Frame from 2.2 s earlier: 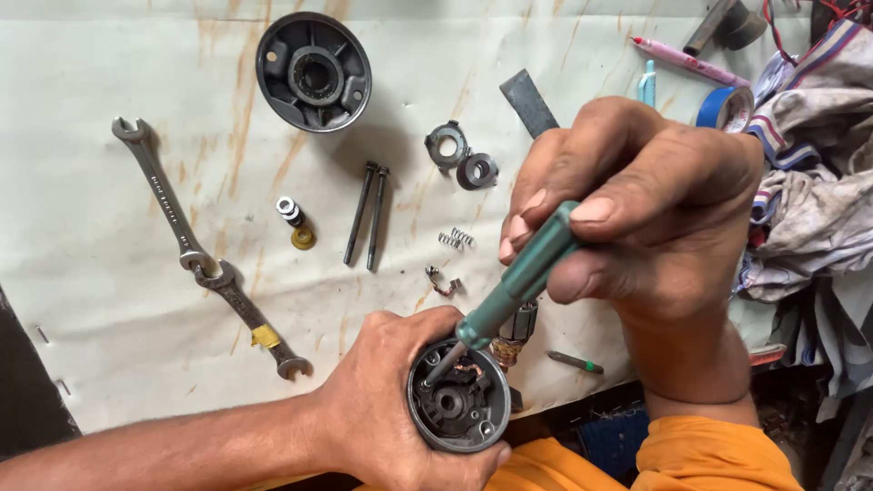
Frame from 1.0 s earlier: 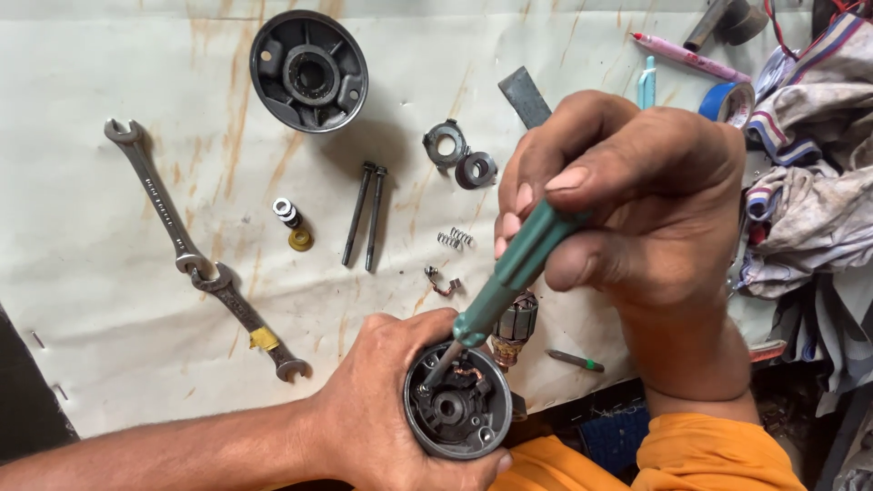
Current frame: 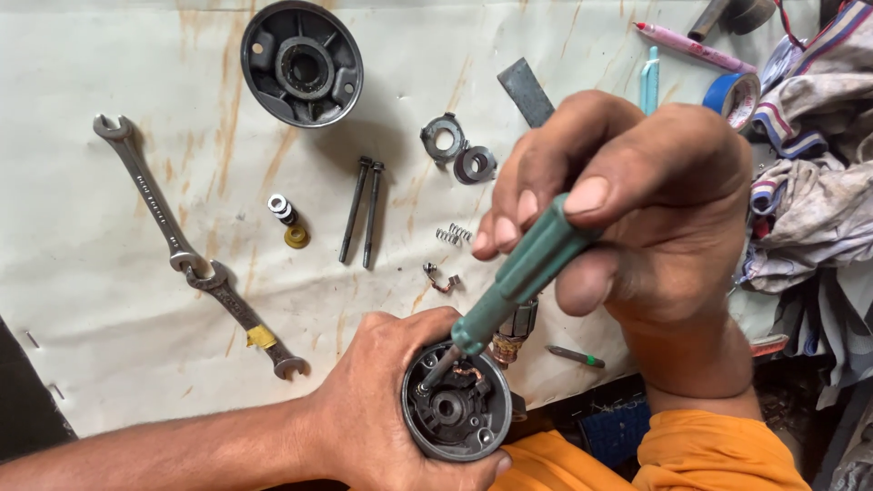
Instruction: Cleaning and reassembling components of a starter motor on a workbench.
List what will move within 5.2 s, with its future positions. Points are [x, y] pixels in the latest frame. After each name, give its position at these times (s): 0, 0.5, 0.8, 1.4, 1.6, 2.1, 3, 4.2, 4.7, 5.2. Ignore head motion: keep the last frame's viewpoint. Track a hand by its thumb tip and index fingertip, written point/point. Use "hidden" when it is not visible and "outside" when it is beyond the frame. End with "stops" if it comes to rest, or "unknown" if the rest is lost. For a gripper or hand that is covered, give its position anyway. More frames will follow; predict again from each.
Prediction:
round metal motor end cap (brush housing): [456, 401] [456, 399] [455, 398] [451, 392] [449, 390] [452, 389] [468, 393] [463, 394] [470, 402] [482, 455]
green-handled screwdriver: [502, 291] [494, 291] [493, 291] [485, 289] [489, 292] [486, 283] hidden hidden hidden hidden
black plastic brush holder ring: [447, 405] [447, 403] [446, 401] [443, 396] [441, 394] [444, 394] [459, 393] hidden [467, 402] [480, 455]
terminal bolt with copper brush lead: [468, 372] [468, 372] [467, 370] [461, 364] [460, 362] [462, 361] hidden hidden [490, 372] [508, 433]
left hand: [494, 460]/[463, 387] [492, 457]/[460, 387] [492, 457]/[461, 387] [488, 447]/[447, 385] [486, 445]/[448, 382] [487, 445]/[459, 378] [502, 442]/[489, 359] [497, 445]/[479, 359] [508, 465]/[505, 365] outside/[516, 431]
right hand: [598, 292]/[581, 213] [569, 272]/[564, 203] [583, 309]/[558, 176] [551, 271]/[556, 194] [549, 262]/[543, 189] [579, 285]/[563, 186] [477, 385]/[459, 364] [466, 402]/[442, 362] [727, 360]/[634, 338] [623, 239]/[651, 204]

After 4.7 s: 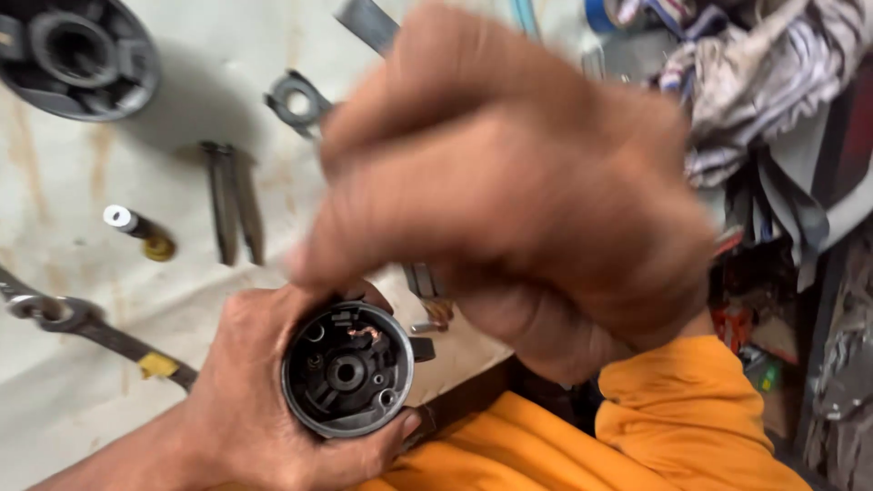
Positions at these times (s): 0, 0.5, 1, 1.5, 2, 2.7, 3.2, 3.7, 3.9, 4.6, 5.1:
round metal motor end cap (brush housing): [348, 368] [388, 419] [399, 394] [360, 443] [337, 420] [345, 411] [341, 408] [335, 399] [340, 399] stops
steel screwdriver bit with green band: [518, 292] [518, 292] [518, 292] [516, 277] [528, 314] [376, 339] [361, 347] [364, 357] [366, 359] [345, 355] [346, 361]
small silver screw: hidden hidden hidden hidden hidden [315, 401] [306, 401] [304, 396] [307, 395] [297, 394] [298, 393]
black plastic brush holder ring: [345, 370] [387, 419] [398, 399] [363, 446] [335, 431] [340, 417] [332, 416] [325, 406] [331, 405] stops
terminal bolt with copper brush lead: [364, 333] [411, 389] [419, 369] [373, 413] [344, 400] [363, 381] [354, 379] hidden hidden hidden [351, 368]
left hand: [400, 420]/[383, 321] [419, 480]/[420, 385] [448, 454]/[426, 363] [419, 483]/[385, 390] [393, 466]/[353, 392] [362, 462]/[366, 365] [361, 462]/[361, 379] [368, 451]/[364, 366] [370, 446]/[363, 369] stops
right hand: [429, 218]/[337, 227] [467, 158]/[474, 112] [487, 194]/[519, 164] [533, 330]/[549, 312] [593, 457]/[578, 395] [356, 337]/[342, 304] [328, 348]/[321, 308] [331, 378]/[326, 323] [338, 377]/[332, 325] [320, 350]/[300, 306] [336, 333]/[305, 284]

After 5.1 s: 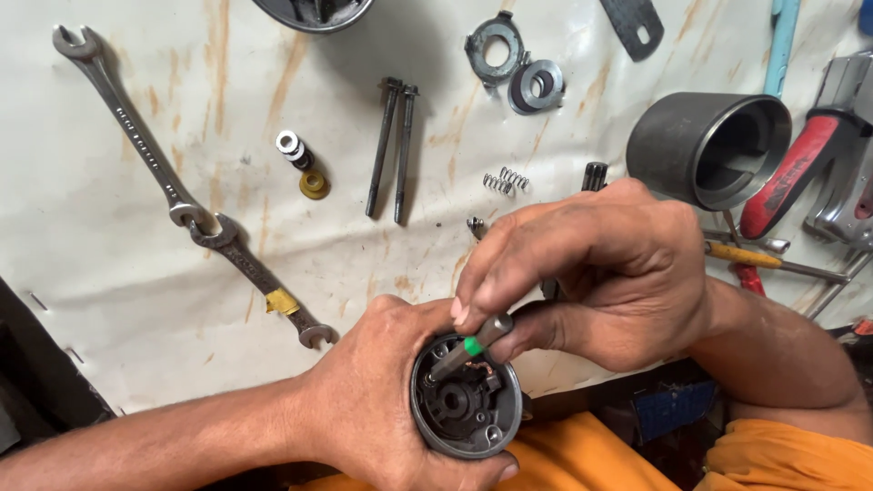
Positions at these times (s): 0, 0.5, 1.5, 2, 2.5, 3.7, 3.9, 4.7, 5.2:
steel screwdriver bit with green band: [468, 349] [465, 347] [472, 354] [467, 350] [465, 354] [467, 349] [463, 358] [468, 357] [456, 378]
left hand: [499, 469]/[489, 368] [498, 468]/[495, 365] [500, 467]/[487, 372] [495, 464]/[479, 372] [493, 467]/[485, 370] [490, 470]/[486, 371] [491, 470]/[460, 402] [494, 471]/[490, 371] [488, 472]/[462, 412]
right hand: [510, 355]/[486, 283] [514, 336]/[494, 271] [533, 381]/[512, 332] [519, 373]/[501, 329] [518, 376]/[497, 328] [501, 364]/[481, 313] [498, 362]/[468, 328] [497, 353]/[476, 318] [492, 361]/[465, 351]

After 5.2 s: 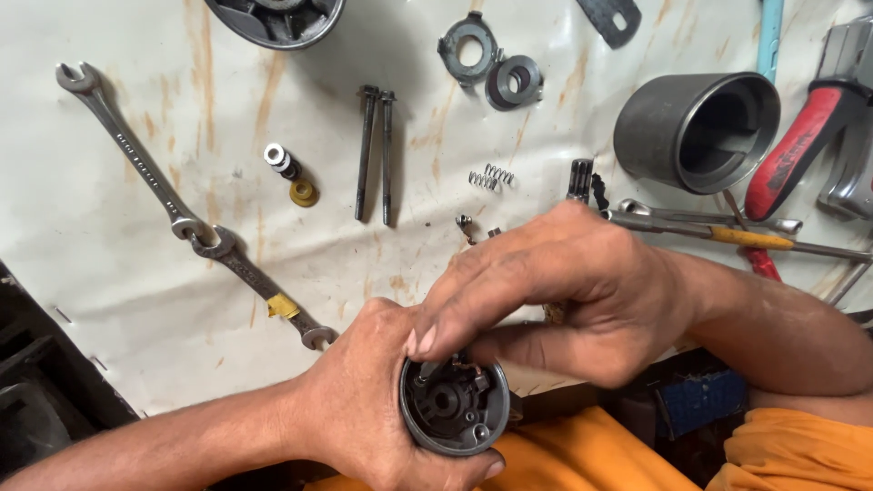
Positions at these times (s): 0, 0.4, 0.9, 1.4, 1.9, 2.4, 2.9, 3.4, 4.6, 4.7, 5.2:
round metal motor end cap (brush housing): [454, 397] [457, 403] [459, 406] [462, 429] [449, 417] [443, 428] [441, 467] [443, 473] [403, 462] [405, 457] [439, 414]
steel screwdriver bit with green band: [434, 367] [445, 369] [565, 435] hidden hidden hidden hidden hidden hidden hidden hidden
small silver screw: [419, 383] hidden hidden hidden hidden hidden hidden [401, 251] stops
black plastic brush holder ring: [445, 398] [446, 400] [447, 407] [442, 413] [438, 419] [433, 425] hidden hidden [395, 465] [397, 462] [430, 411]
terminal bolt with copper brush lead: [465, 366] hidden hidden hidden hidden [460, 402] hidden hidden [427, 437] [427, 432] [469, 391]
left hand: [484, 463]/[459, 404] [492, 469]/[476, 391] [488, 485]/[475, 380] outside/[458, 395] [474, 478]/[440, 385] outside/[493, 358] outside/[450, 444] outside/[455, 446] outside/[441, 412] outside/[431, 394] [479, 489]/[448, 361]
right hand: [473, 350]/[439, 340] [472, 395]/[422, 343] [492, 409]/[485, 393] [469, 434]/[456, 408] [465, 422]/[436, 391] [458, 405]/[438, 376] [430, 282]/[424, 258] [457, 284]/[438, 246] [523, 420]/[515, 389] [515, 434]/[505, 406] [487, 422]/[499, 408]

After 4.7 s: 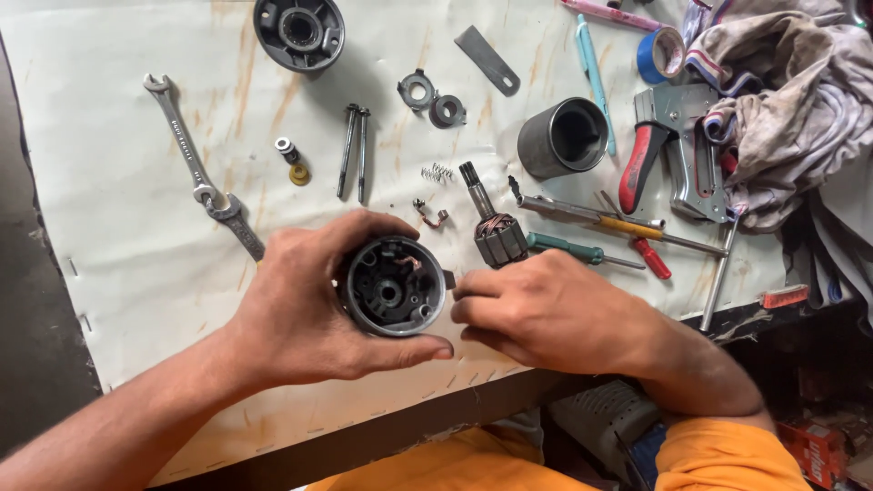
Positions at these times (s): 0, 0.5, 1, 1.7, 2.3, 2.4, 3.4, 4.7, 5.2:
round metal motor end cap (brush housing): [394, 286] [415, 301] [417, 299] [425, 301] [426, 305] [426, 305] [257, 231] [502, 364] [496, 363]
black plastic brush holder ring: [389, 291] [408, 300] [416, 299] [421, 303] [424, 306] [426, 306] [410, 274] [430, 246] [430, 246]
terminal bolt with copper brush lead: [408, 262] [434, 278] hidden hidden hidden hidden [269, 194] [508, 330] [503, 327]
left hand: [438, 351]/[409, 235] [451, 374]/[418, 253] [448, 353]/[417, 251] [442, 338]/[424, 248] [433, 335]/[425, 251] [434, 335]/[425, 252] [353, 249]/[219, 162] [537, 441]/[519, 304] [529, 435]/[515, 307]
right hand: [475, 346]/[464, 321] [449, 300]/[454, 272] [449, 321]/[450, 298] [440, 339]/[432, 316] [448, 340]/[448, 312] [454, 334]/[454, 319] [417, 312]/[418, 287] [553, 334]/[530, 311] [526, 333]/[522, 318]

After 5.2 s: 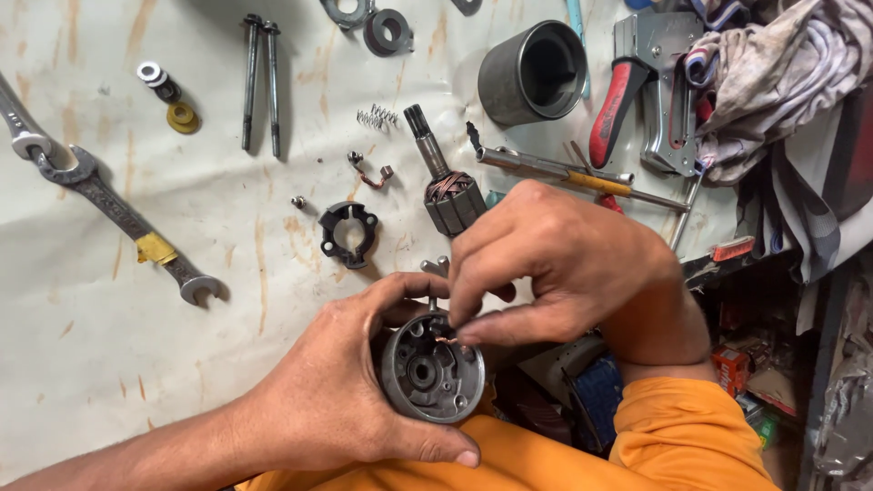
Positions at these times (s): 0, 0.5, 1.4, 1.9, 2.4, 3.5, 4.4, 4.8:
round metal motor end cap (brush housing): [431, 370] [428, 368] [425, 367] [412, 340] [404, 342] [361, 330] [356, 373] [356, 373]
terminal bolt with copper brush lead: [439, 330] [437, 328] [425, 314] [417, 304] [423, 341] [430, 241] [394, 311] [389, 311]
left hand: [468, 458]/[454, 297] [462, 456]/[454, 297] [459, 463]/[463, 306] [462, 427]/[430, 258] [463, 424]/[432, 276] [372, 387]/[345, 268] [380, 343]/[392, 288] [374, 338]/[383, 304]
right hand: [465, 341]/[461, 322] [489, 379]/[463, 367] [466, 400]/[465, 366] [450, 339]/[446, 322] [459, 366]/[469, 350] [479, 245]/[498, 216] [431, 320]/[460, 318] [406, 320]/[420, 273]

